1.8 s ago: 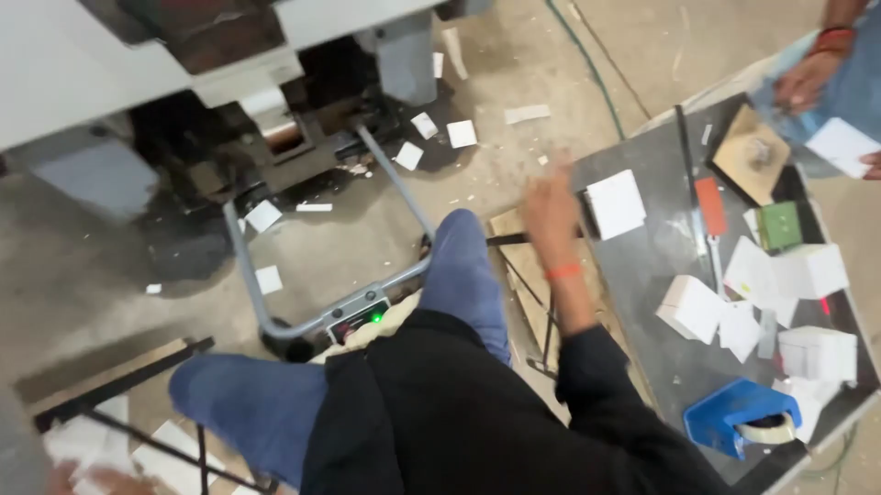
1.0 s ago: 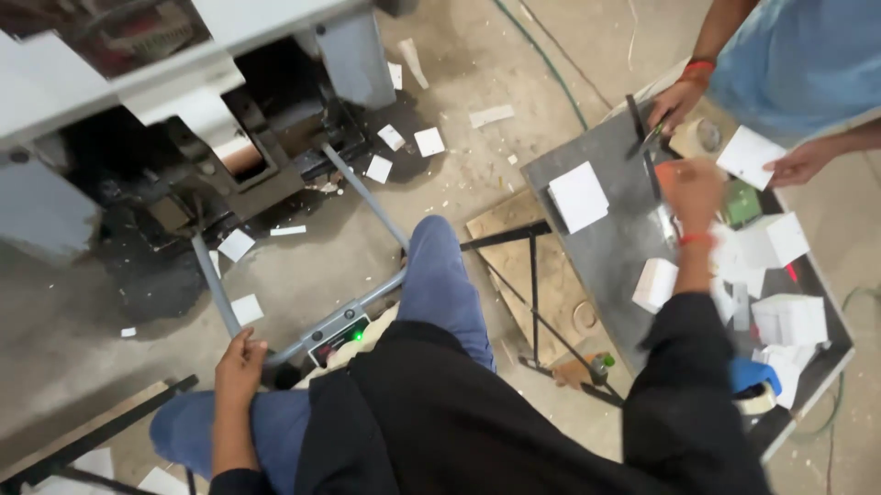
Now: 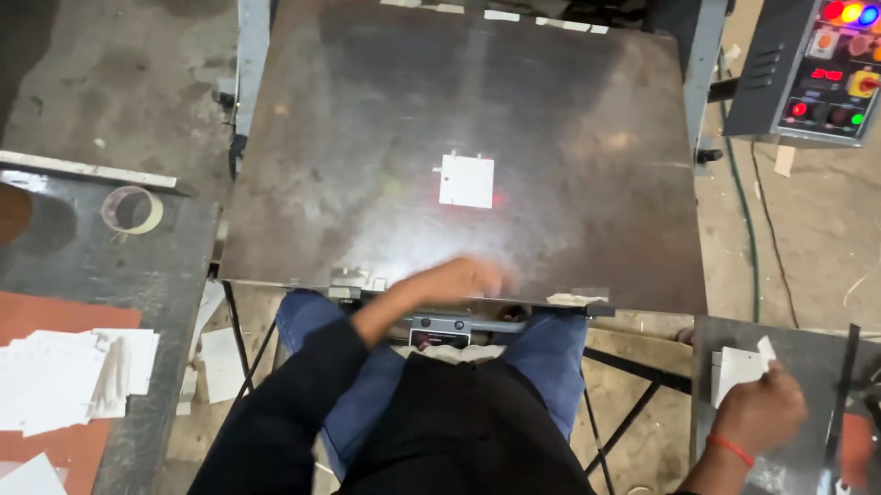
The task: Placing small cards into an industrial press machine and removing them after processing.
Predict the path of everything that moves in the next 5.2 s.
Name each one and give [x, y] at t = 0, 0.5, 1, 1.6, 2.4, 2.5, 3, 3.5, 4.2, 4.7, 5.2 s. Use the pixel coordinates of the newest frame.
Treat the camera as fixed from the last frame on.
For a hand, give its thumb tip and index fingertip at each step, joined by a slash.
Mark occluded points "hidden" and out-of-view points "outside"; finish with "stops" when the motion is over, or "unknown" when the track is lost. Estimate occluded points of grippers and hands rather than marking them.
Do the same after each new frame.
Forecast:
white square card: [467, 182] [414, 290] [36, 388] [449, 263] [465, 259] [466, 260] [460, 258] [20, 344] hidden hidden [49, 365]
white square card: [765, 353] [473, 204] [456, 177] [442, 171] [442, 171] [442, 171] [442, 171] [442, 171] [517, 175] [513, 189] [463, 167]
left hand: [493, 288]/[505, 283] [398, 311]/[416, 287] [59, 422]/[45, 399] [421, 281]/[449, 268] [465, 291]/[462, 286] [465, 295]/[463, 287] [462, 294]/[459, 284] [44, 348]/[41, 351] [458, 344]/[462, 315] [462, 362]/[461, 322] [407, 315]/[408, 306]
right hand: [756, 380]/[752, 369] [489, 234]/[476, 209] [469, 203]/[454, 182] [492, 244]/[470, 237] [492, 296]/[482, 280] [502, 292]/[483, 278] [478, 299]/[478, 272] [708, 311]/[709, 311] [469, 215]/[482, 195] [463, 226]/[477, 216] [470, 172]/[478, 175]

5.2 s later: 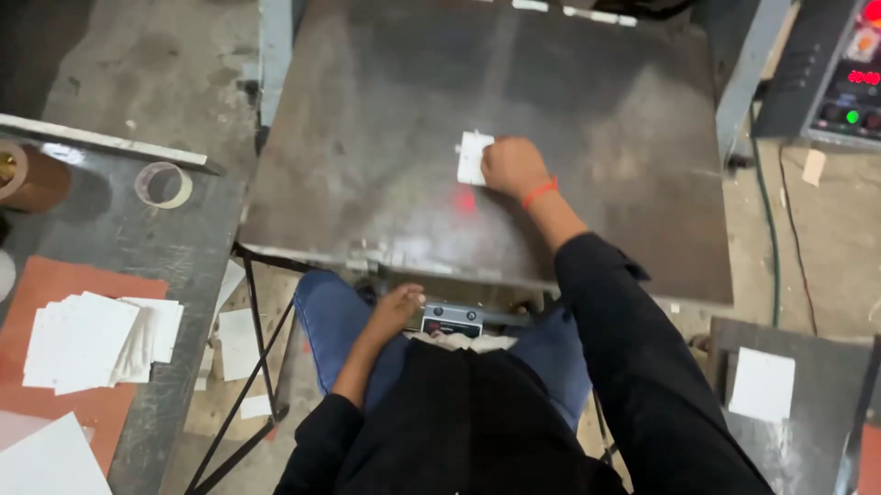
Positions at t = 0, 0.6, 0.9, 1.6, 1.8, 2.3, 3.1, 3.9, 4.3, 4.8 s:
white square card: [479, 159] hidden hidden hidden hidden [446, 229] [99, 353] [82, 365] [73, 372] [73, 372]
white square card: [763, 384] [750, 346] [750, 361] [746, 365] [838, 341] [475, 185] hidden hidden hidden [465, 228]
white square card: hidden hidden hidden hidden [755, 391] [755, 391] [755, 391] [757, 367] [828, 383] [492, 198]
left hand: [422, 306]/[423, 298] [336, 297]/[328, 290] [405, 288]/[403, 277] [397, 282]/[405, 295] [450, 293]/[454, 289] [488, 284]/[468, 221] [150, 374]/[130, 363] [409, 309]/[408, 301] [434, 302]/[438, 303] [496, 267]/[477, 206]
right hand: [484, 162]/[492, 164] [722, 329]/[750, 330] [736, 360]/[758, 367] [741, 381]/[746, 383] [804, 374]/[804, 359] [494, 210]/[479, 188] [508, 161]/[511, 149] [744, 373]/[759, 381] [808, 422]/[812, 402] [516, 220]/[504, 194]

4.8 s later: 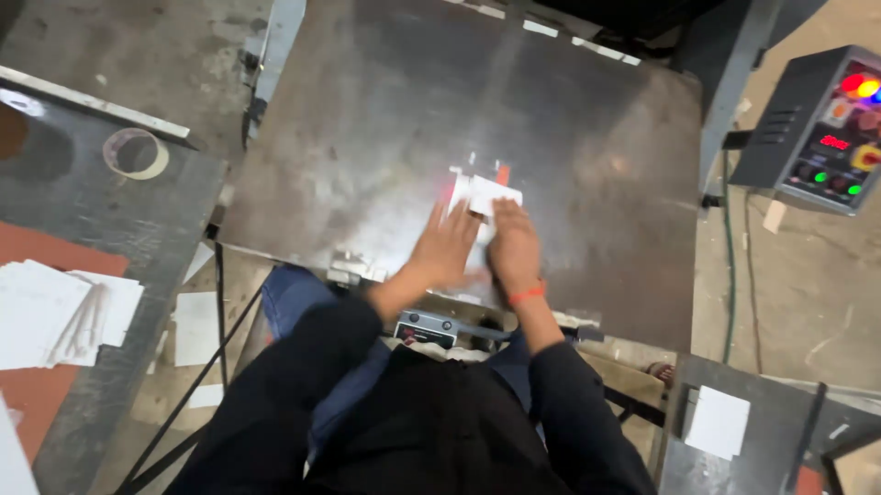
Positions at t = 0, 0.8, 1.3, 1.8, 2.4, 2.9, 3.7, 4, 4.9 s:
white square card: [467, 220] [43, 285] [1, 340] [1, 340] [1, 340] [1, 340] hidden hidden hidden
white square card: [494, 198] hidden hidden hidden [489, 166] [277, 293] hidden hidden [39, 336]
white square card: [719, 421] [719, 421] [714, 418] [706, 418] [590, 210] [480, 163] hidden hidden [500, 142]
white square card: hidden hidden hidden hidden [726, 424] [726, 424] [726, 424] [720, 418] [703, 291]
left hand: [485, 271]/[475, 210] [96, 321]/[58, 307] [384, 309]/[389, 299] [404, 319]/[407, 310] [519, 212]/[519, 188] [292, 313]/[289, 289] [371, 297]/[371, 286] [396, 308]/[396, 298] [517, 252]/[522, 250]
right hand: [511, 228]/[503, 202] [555, 149]/[561, 134] [687, 419]/[711, 443] [692, 429]/[695, 436] [601, 255]/[602, 226] [493, 185]/[480, 168] [659, 360]/[662, 354] [696, 417]/[723, 442] [707, 343]/[710, 321]

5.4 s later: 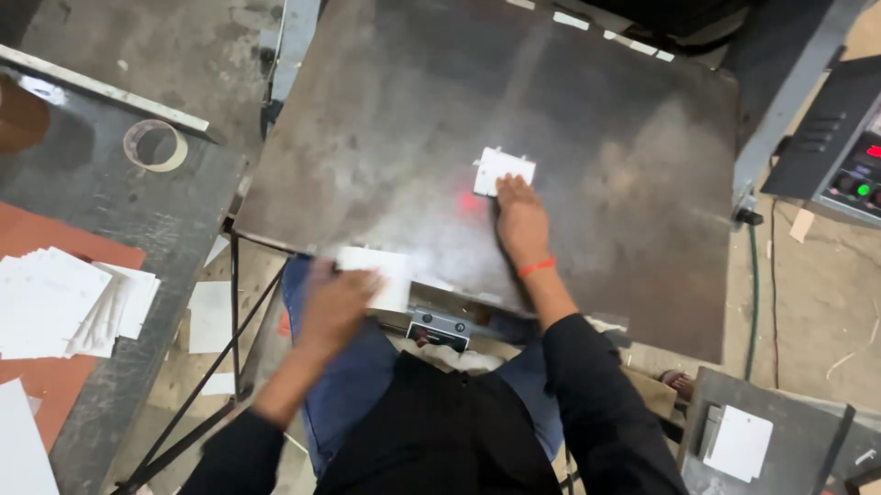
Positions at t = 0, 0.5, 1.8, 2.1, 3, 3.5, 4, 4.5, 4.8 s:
white square card: [374, 279] [83, 276] hidden hidden hidden hidden hidden hidden hidden
white square card: [504, 175] hidden hidden [638, 155] hidden hidden hidden [70, 335] [70, 335]
white square card: [739, 443] [739, 443] [816, 434] [762, 294] hidden hidden hidden [562, 86] [517, 197]
white square card: hidden hidden [867, 466] [867, 466] [867, 466] [789, 422] [785, 436] [815, 352] [554, 224]
left hand: [357, 307]/[371, 276] [140, 306]/[110, 291] [449, 288]/[451, 284] [589, 221]/[595, 203] unknown
right hand: [511, 199]/[503, 178] [583, 51]/[593, 49] [797, 452]/[799, 433] [747, 338]/[760, 306] [547, 80]/[560, 78] [741, 405]/[776, 418] [750, 438]/[751, 448] [787, 394]/[794, 370] [555, 241]/[549, 215]

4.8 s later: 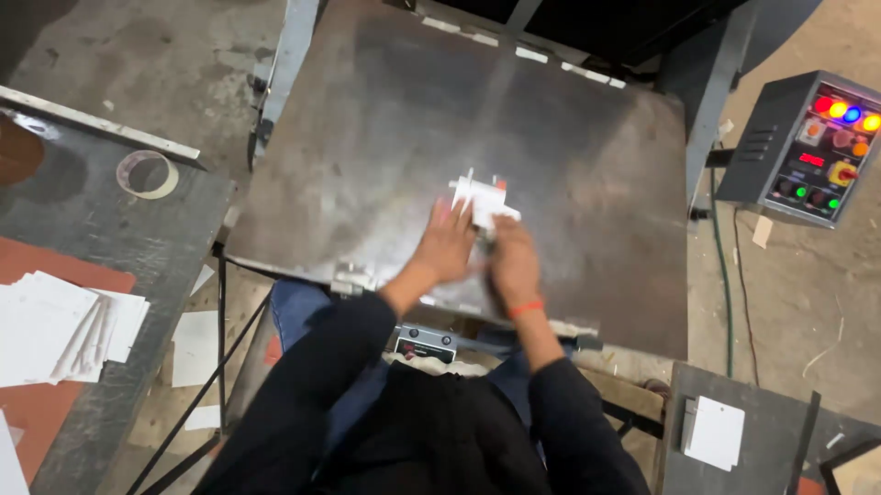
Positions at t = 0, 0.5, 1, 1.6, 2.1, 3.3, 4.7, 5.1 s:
white square card: [471, 201] [124, 292] [119, 310] [84, 318] [51, 326] hidden hidden hidden
white square card: [496, 213] [486, 143] hidden hidden hidden [65, 313] [47, 325] [47, 325]
white square card: [716, 433] [716, 433] [716, 433] [714, 405] [789, 407] hidden [535, 53] [468, 238]
white square card: hidden hidden hidden hidden [727, 420] [727, 420] hidden [497, 216]
left hand: [487, 267]/[477, 215] [159, 335]/[145, 315] [172, 310]/[163, 295] [390, 319]/[390, 309] [420, 299]/[418, 299] [101, 353]/[81, 335] [460, 300]/[459, 298] [485, 302]/[476, 239]
right hand: [510, 243]/[503, 219] [484, 161]/[484, 149] [596, 231]/[596, 220] [702, 418]/[710, 429] [768, 430]/[767, 420] [516, 98]/[524, 77] [782, 422]/[779, 410] [503, 245]/[495, 218]

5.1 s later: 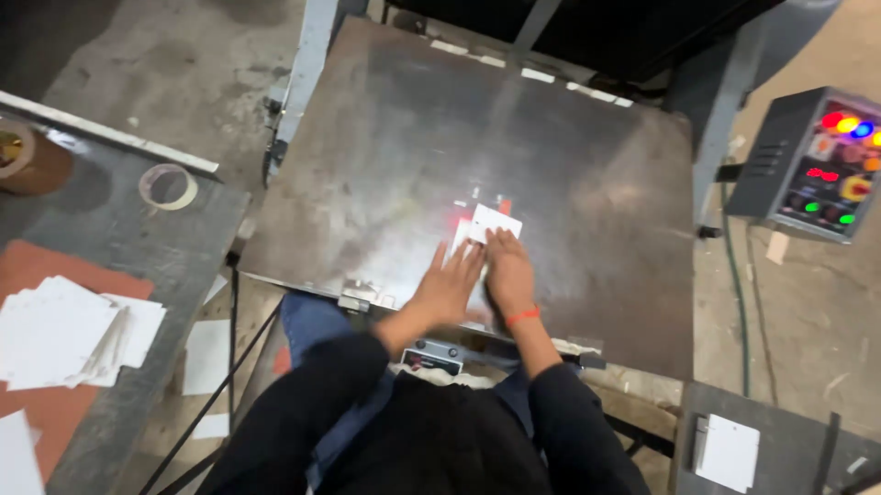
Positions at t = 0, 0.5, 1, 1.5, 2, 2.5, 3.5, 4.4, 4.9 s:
white square card: [468, 247] [80, 324] [78, 326] [76, 329] [74, 331] [74, 331] hidden hidden hidden
white square card: [496, 227] [502, 148] hidden hidden hidden [486, 228] [93, 336] stops
white square card: [728, 452] [728, 452] [728, 452] [721, 428] [811, 471] [518, 234] hidden hidden [503, 174]
white square card: hidden hidden hidden hidden [738, 459] [738, 459] [738, 459] [737, 453] [644, 267]
left hand: [485, 311]/[478, 249] [96, 361]/[88, 342] [203, 320]/[190, 302] [402, 343]/[404, 328] [425, 328]/[420, 319] [504, 291]/[494, 237] [239, 298]/[235, 283] [394, 311]/[399, 306] [525, 244]/[527, 233]
right hand: [504, 255]/[497, 229] [496, 158]/[506, 153] [676, 336]/[675, 321] [718, 435]/[724, 441] [781, 483]/[779, 471] [531, 265]/[526, 237] [634, 309]/[635, 294] [738, 479]/[745, 474] [661, 315]/[659, 288]

